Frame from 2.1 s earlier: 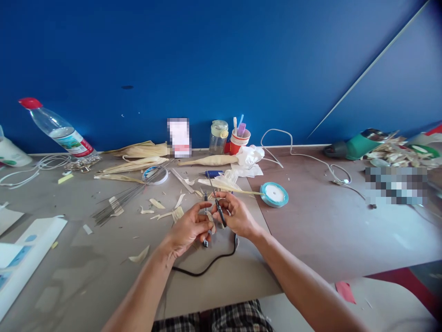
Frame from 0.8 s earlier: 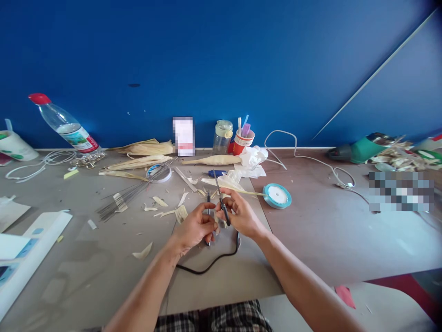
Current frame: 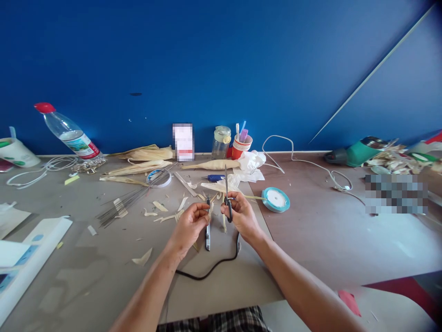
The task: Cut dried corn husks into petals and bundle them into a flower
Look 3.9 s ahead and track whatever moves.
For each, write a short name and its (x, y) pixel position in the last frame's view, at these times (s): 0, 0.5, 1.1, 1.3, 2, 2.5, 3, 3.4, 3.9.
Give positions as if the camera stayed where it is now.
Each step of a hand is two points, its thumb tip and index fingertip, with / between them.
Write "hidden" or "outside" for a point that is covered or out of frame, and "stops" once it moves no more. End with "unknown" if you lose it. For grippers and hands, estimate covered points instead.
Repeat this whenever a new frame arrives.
black-handled scissors: (227, 196) (224, 200) (227, 199) (238, 190) (224, 201) (215, 213) (210, 213) stops
small corn husk petal piece: (211, 209) (216, 215) (214, 212) (211, 212) (211, 214) (198, 203) stops
left hand: (213, 216)/(209, 209) (210, 220)/(217, 215) (207, 215)/(209, 206) (213, 212)/(212, 210) (214, 212)/(212, 215) (196, 202)/(194, 203) stops
right hand: (222, 206)/(228, 196) (220, 211)/(223, 196) (222, 209)/(226, 196) (227, 202)/(235, 191) (216, 212)/(223, 201) (217, 223)/(215, 209) (213, 229)/(210, 216) stops

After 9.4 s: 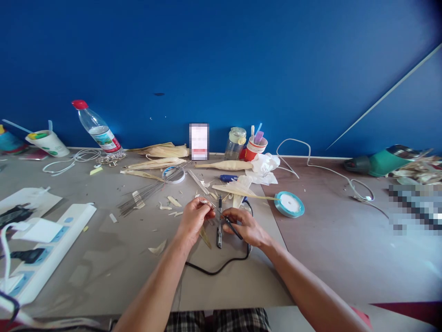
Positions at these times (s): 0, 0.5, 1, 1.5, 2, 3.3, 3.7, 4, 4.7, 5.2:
black-handled scissors: (223, 219) (223, 219) (223, 218) (223, 217) (223, 217) (222, 213) (222, 213) (222, 213) (228, 212) (222, 214)

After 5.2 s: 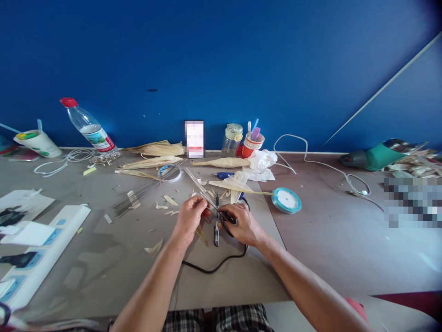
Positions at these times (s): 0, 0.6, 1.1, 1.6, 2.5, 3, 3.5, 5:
black-handled scissors: (219, 212) (218, 212) (228, 204) (227, 205) (221, 205) (223, 204) (222, 204) (269, 179)
small corn husk petal piece: (208, 202) (208, 201) (208, 201) (203, 198) (163, 162) (165, 163) hidden hidden
left hand: (211, 201)/(208, 206) (211, 200)/(208, 206) (209, 199)/(207, 205) (203, 196)/(201, 200) (164, 164)/(162, 168) (162, 168)/(165, 167) (158, 171)/(165, 170) (238, 190)/(230, 188)
right hand: (221, 223)/(219, 213) (223, 221)/(219, 213) (225, 209)/(225, 206) (225, 212)/(225, 208) (222, 214)/(222, 208) (223, 213)/(222, 207) (224, 213)/(221, 207) (272, 181)/(263, 180)

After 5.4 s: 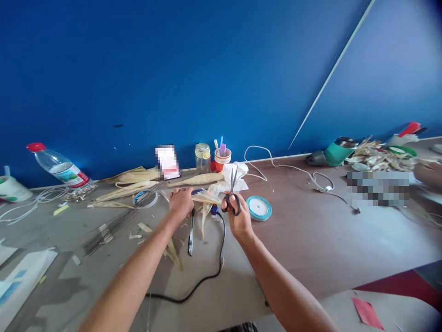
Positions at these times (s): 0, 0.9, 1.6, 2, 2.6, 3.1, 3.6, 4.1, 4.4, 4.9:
black-handled scissors: (231, 193) (225, 199) (202, 217) (197, 222) (197, 226) (198, 232) (196, 229) (198, 224) (198, 226) (200, 223)
long tapered corn husk: (204, 197) (66, 253) (155, 219) (185, 215) (184, 215) (163, 215) (159, 214) (175, 216) (177, 214) (170, 215)
left hand: (189, 197)/(194, 192) (101, 253)/(95, 259) (167, 229)/(164, 235) (187, 234)/(185, 239) (186, 233)/(185, 241) (171, 226)/(171, 231) (169, 226)/(170, 229) (180, 229)/(181, 237) (187, 232)/(186, 239) (182, 229)/(181, 238)
right hand: (231, 196)/(227, 195) (224, 203)/(219, 199) (195, 228)/(197, 216) (188, 237)/(194, 220) (196, 237)/(195, 223) (196, 242)/(194, 227) (192, 240)/(194, 222) (194, 235)/(198, 219) stops

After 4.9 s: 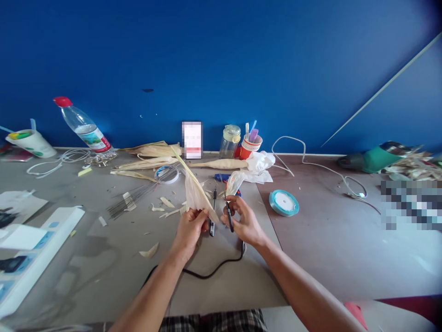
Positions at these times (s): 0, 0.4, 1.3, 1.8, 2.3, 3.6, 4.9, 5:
black-handled scissors: (227, 206) (217, 213) (211, 222) stops
long tapered corn husk: (196, 193) (175, 188) stops
left hand: (209, 209)/(206, 217) (192, 201)/(190, 210) (191, 201)/(189, 208) (192, 202)/(191, 209) (192, 202)/(191, 210) (185, 199)/(183, 208) stops
right hand: (223, 217)/(225, 202) (219, 231)/(217, 218) (213, 237)/(211, 225) (212, 237)/(210, 228) (212, 235)/(210, 229) stops

